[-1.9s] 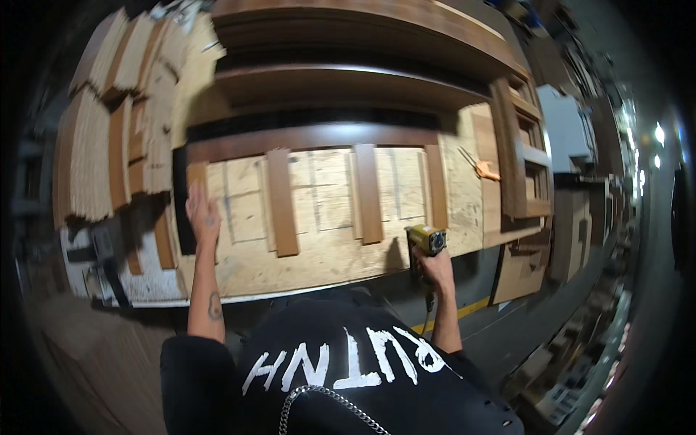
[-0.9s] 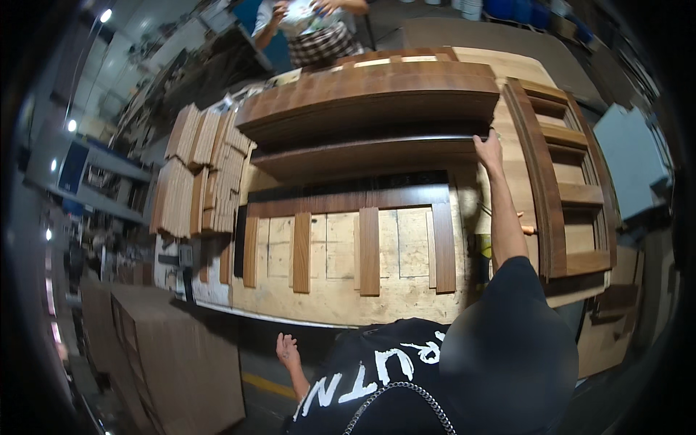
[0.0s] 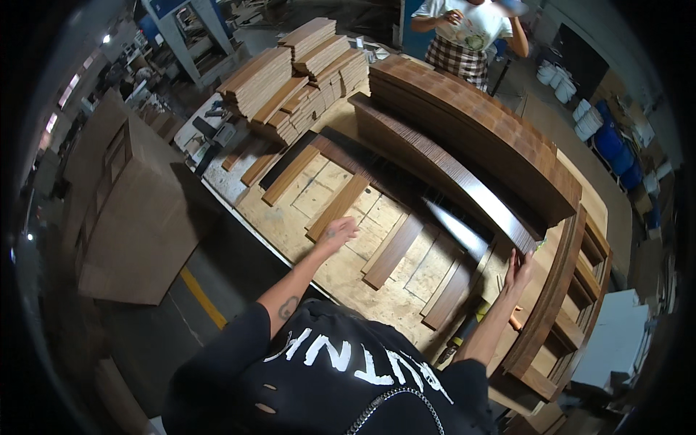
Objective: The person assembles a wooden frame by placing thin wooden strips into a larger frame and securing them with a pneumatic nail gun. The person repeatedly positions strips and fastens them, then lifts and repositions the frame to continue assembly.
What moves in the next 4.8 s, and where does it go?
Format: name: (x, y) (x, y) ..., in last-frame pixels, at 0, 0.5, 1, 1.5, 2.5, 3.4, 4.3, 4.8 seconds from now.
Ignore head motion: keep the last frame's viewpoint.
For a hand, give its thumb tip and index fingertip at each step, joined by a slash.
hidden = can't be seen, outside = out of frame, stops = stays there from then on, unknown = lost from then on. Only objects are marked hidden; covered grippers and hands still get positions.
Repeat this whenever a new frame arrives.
long brown wooden rail: (451, 172) (365, 254) (342, 283) (346, 271) (351, 274) (346, 271) (333, 270) (332, 269)
left hand: (354, 222)/(354, 221) (324, 227)/(347, 224) (292, 242)/(292, 258) (273, 220)/(264, 214) (265, 199)/(262, 191) (264, 194)/(258, 184) (405, 336)/(420, 312) (407, 337)/(425, 320)
right hand: (529, 253)/(525, 249) (463, 350)/(463, 342) (435, 346)/(435, 346) (440, 342)/(454, 344) (437, 340)/(453, 333) (437, 338)/(450, 327) (425, 341)/(435, 325) (424, 342)/(436, 323)

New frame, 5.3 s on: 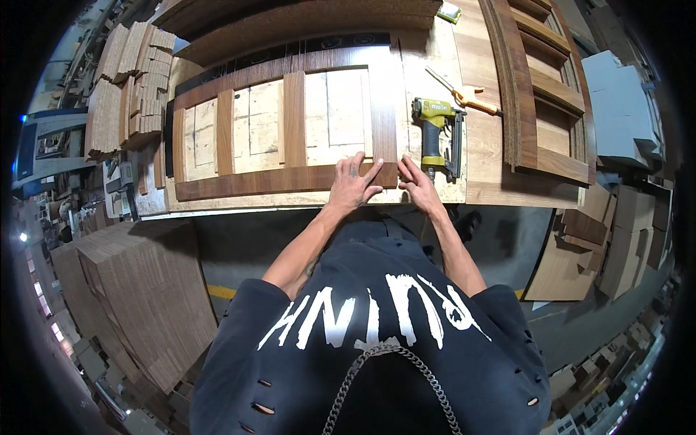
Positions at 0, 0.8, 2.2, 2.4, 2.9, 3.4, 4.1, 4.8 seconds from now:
yellow pneumatic nail gun: (436, 130) (436, 130) (437, 161) (431, 168) (432, 167) (429, 167) (420, 165) (377, 172)
left hand: (381, 191)/(382, 161) (381, 190)/(383, 162) (387, 187)/(388, 159) (388, 187)/(389, 158) (389, 188)/(390, 160) (388, 188)/(389, 160) (384, 190)/(383, 158) (306, 192)/(290, 157)
right hand: (406, 184)/(403, 155) (406, 189)/(407, 157) (433, 175)/(435, 170) (430, 178)/(431, 171) (434, 176)/(432, 171) (426, 178)/(430, 173) (421, 174)/(424, 171) (371, 181)/(381, 176)

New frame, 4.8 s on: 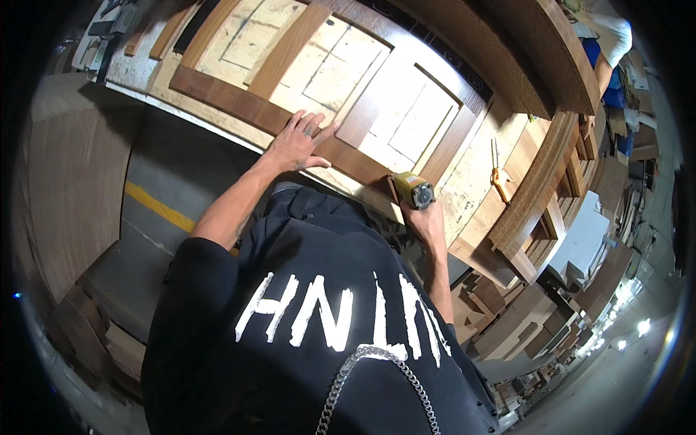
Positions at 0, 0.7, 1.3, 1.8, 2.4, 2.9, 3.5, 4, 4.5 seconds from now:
yellow pneumatic nail gun: (411, 194) (386, 169) (389, 169) (377, 174) (378, 172) (373, 168) (367, 164) (337, 143) (302, 114)
left hand: (329, 165)/(340, 124) (329, 169)/(349, 142) (328, 169)/(349, 144) (329, 168)/(348, 141) (329, 168)/(350, 142) (327, 165)/(350, 142) (324, 165)/(347, 139) (255, 131)/(268, 95) (252, 128)/(265, 97)
right hand: (406, 201)/(411, 199) (375, 175)/(385, 175) (377, 175)/(386, 184) (369, 182)/(378, 177) (370, 181)/(379, 175) (365, 177)/(373, 171) (363, 173)/(371, 169) (329, 152)/(340, 151) (290, 122)/(303, 125)

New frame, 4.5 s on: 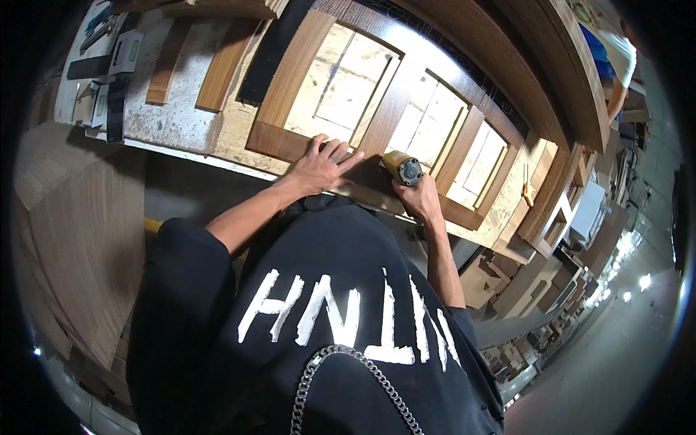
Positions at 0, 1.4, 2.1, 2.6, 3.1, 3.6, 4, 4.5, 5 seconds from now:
yellow pneumatic nail gun: (402, 172) (388, 178) (386, 221) (397, 265) (360, 248) (335, 176) (329, 142) (315, 147) (320, 146)
left hand: (346, 182)/(360, 153) (341, 168)/(359, 152) (342, 178)/(354, 150) (258, 136)/(265, 106) (254, 129)/(264, 104) (273, 149)/(275, 115) (276, 154)/(280, 120) (265, 148)/(280, 122) (271, 147)/(276, 118)
right hand: (396, 182)/(402, 181) (385, 187)/(390, 180) (375, 229)/(381, 222) (387, 263)/(389, 262) (353, 259)/(361, 250) (315, 182)/(326, 179) (311, 148)/(328, 149) (297, 150)/(314, 144) (303, 148)/(318, 149)

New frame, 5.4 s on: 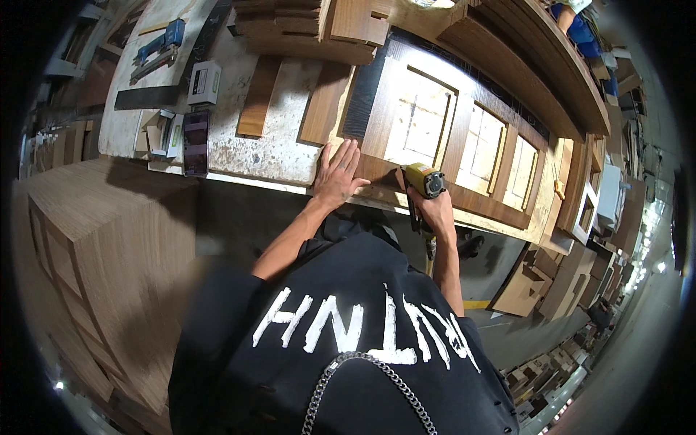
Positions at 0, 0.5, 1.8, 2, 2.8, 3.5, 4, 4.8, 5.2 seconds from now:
yellow pneumatic nail gun: (422, 186) (441, 206) (385, 167) (411, 176) (418, 180) (409, 168) (422, 180) (416, 177) (419, 189)
left hand: (366, 183)/(357, 148) (365, 183)/(356, 148) (356, 172)/(353, 152) (357, 179)/(357, 154) (367, 180)/(359, 150) (364, 178)/(357, 151) (367, 184)/(373, 156) (368, 175)/(344, 134) (360, 172)/(340, 135)
right hand: (410, 189)/(417, 189) (429, 206)/(432, 208) (378, 173)/(387, 174) (397, 178)/(405, 179) (406, 183)/(415, 184) (397, 173)/(406, 176) (411, 183)/(419, 185) (406, 181)/(413, 185) (409, 195)/(416, 198)

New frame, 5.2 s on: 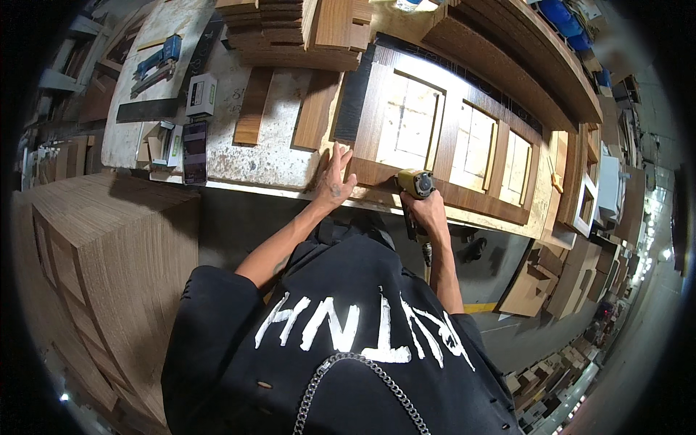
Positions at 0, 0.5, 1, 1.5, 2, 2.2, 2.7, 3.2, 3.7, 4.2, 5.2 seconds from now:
yellow pneumatic nail gun: (413, 189) (411, 194) (373, 156) (370, 144) (384, 149) (409, 164) (409, 174) (425, 189) (410, 178) (397, 169) (396, 170)
left hand: (354, 175)/(333, 140) (339, 164)/(336, 146) (364, 171)/(346, 172) (367, 168)/(353, 162) (366, 167)/(349, 159) (365, 170)/(354, 153) (358, 186)/(346, 153) (361, 189)/(345, 154) (362, 187)/(346, 156) stops
right hand: (404, 195)/(410, 199) (405, 198)/(409, 199) (361, 165)/(374, 164) (363, 157)/(376, 155) (372, 156)/(382, 157) (396, 166)/(402, 170) (397, 176)/(403, 191) (413, 191)/(416, 200) (400, 181)/(406, 194) (385, 172)/(391, 182) (384, 176)/(394, 178)

